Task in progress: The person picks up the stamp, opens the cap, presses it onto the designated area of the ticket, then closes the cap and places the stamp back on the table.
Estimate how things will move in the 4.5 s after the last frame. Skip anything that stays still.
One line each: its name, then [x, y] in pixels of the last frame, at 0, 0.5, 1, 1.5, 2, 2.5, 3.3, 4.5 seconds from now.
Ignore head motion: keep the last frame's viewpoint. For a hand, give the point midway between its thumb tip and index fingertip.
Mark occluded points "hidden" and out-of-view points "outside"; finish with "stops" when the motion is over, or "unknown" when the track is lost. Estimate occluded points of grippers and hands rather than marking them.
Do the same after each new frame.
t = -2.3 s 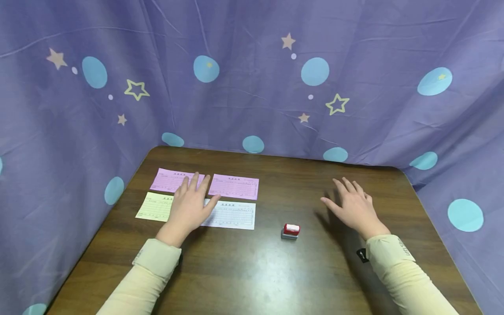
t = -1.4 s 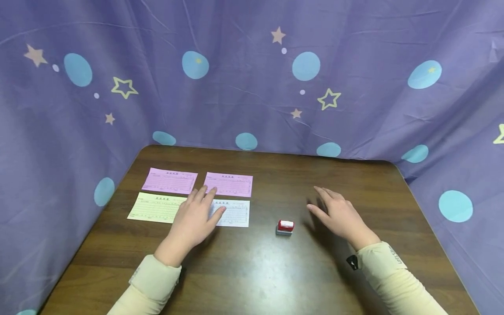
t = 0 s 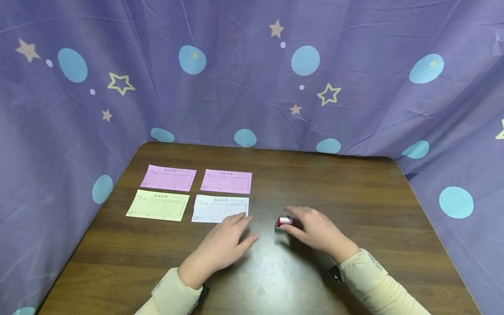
clear stamp cap: [280, 230] [279, 230] [279, 232] [273, 228] [267, 225] [265, 226] [262, 230] [259, 230]
left hand: [249, 226] [252, 230] [253, 231] [253, 229] [257, 227] [261, 228] [262, 232] [260, 233]
right hand: [277, 218] [276, 224] [277, 228] [274, 226] [270, 227] stops

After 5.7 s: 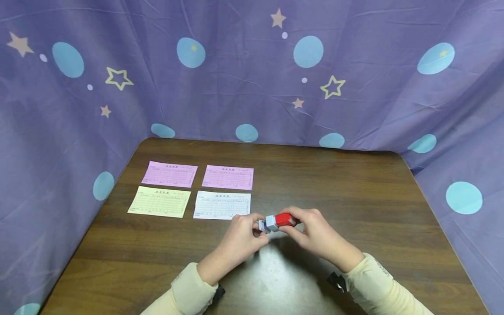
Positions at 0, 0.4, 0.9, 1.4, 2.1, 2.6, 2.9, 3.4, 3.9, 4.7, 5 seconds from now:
red stamp: [281, 220] [287, 218] [290, 217] [290, 217] [291, 217] [293, 216] [293, 216] [293, 215] stops
clear stamp cap: [261, 226] [265, 230] [268, 233] [272, 237] [281, 245] [282, 249] [283, 253] stops
left hand: [259, 230] [259, 232] [263, 236] [267, 239] [275, 246] [275, 251] [275, 256] [275, 254] [272, 242] [225, 219] [211, 219]
right hand: [273, 226] [277, 224] [281, 222] [280, 222] [283, 222] [284, 221] [284, 222] [285, 220] [286, 214] stops

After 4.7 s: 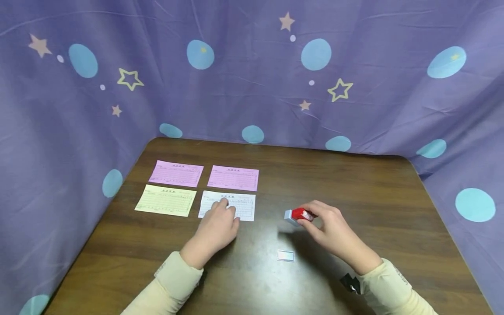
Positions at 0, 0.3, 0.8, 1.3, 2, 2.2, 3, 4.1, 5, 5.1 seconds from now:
red stamp: [298, 214] [298, 214] [297, 215] [297, 215] [298, 213] [298, 213] [296, 215] [295, 224] stops
white ticket: [228, 206] [228, 206] [230, 205] [240, 209] [256, 211] [262, 213] [272, 219] [276, 223] stops
left hand: [229, 219] [215, 218] [213, 224] [223, 229] [240, 232] [244, 234] [253, 240] [259, 250] stops

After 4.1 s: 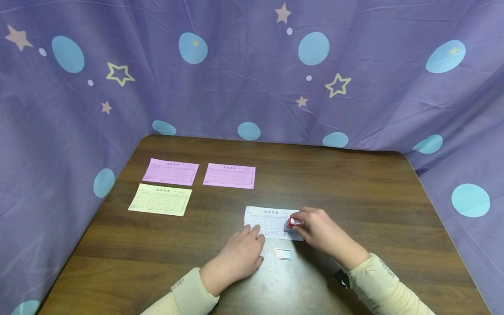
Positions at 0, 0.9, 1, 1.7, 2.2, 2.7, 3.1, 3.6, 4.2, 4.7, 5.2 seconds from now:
red stamp: [292, 223] [292, 223] [291, 223] [291, 223] [291, 224] [292, 223] [301, 207] [309, 203] [311, 204] [316, 214] [317, 221]
white ticket: [273, 222] [274, 222] [273, 223] [273, 222] [273, 223] [273, 223] [274, 222] [286, 219] [294, 217] [305, 211] [311, 211]
left hand: [256, 249] [256, 250] [256, 250] [254, 250] [252, 250] [253, 250] [253, 246] [262, 239] [266, 237] [280, 231] [280, 234]
right hand: [285, 224] [286, 225] [286, 225] [286, 226] [287, 227] [287, 226] [296, 209] [305, 204] [308, 205] [312, 214] [315, 221]

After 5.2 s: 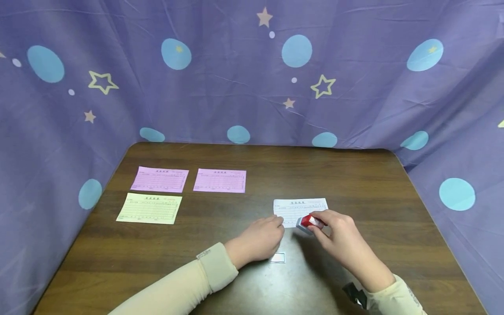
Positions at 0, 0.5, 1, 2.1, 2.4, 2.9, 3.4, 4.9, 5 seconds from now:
red stamp: [307, 222] [311, 224] [318, 227] [322, 230] [322, 229] [323, 229] [324, 230] [303, 226] [302, 226]
white ticket: [302, 213] [307, 212] [319, 210] [334, 205] [336, 204] stops
left hand: [271, 236] [274, 236] [286, 233] [301, 225] [304, 224] [305, 226] [306, 223] [251, 226] [249, 228]
right hand: [305, 223] [308, 224] [314, 227] [317, 230] [318, 230] [319, 231] [319, 232] [299, 228] [298, 229]

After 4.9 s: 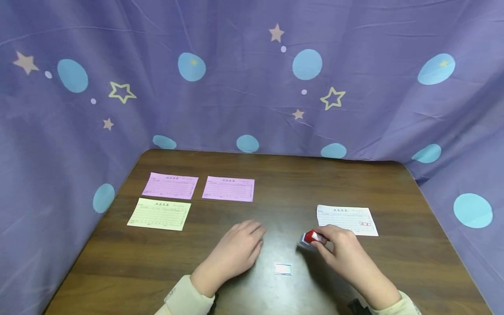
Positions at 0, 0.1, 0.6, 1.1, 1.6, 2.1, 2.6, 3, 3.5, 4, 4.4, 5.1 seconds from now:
pink ticket: [228, 189] [228, 189] [228, 189] [228, 189] [228, 189] [229, 189] [229, 187] [229, 189] [233, 194] [238, 198] [243, 206] [257, 220]
left hand: [258, 235] [256, 237] [247, 232] [228, 218] [214, 205] [213, 205] [213, 204] [213, 206] [216, 211] [221, 217] [227, 225] [238, 240]

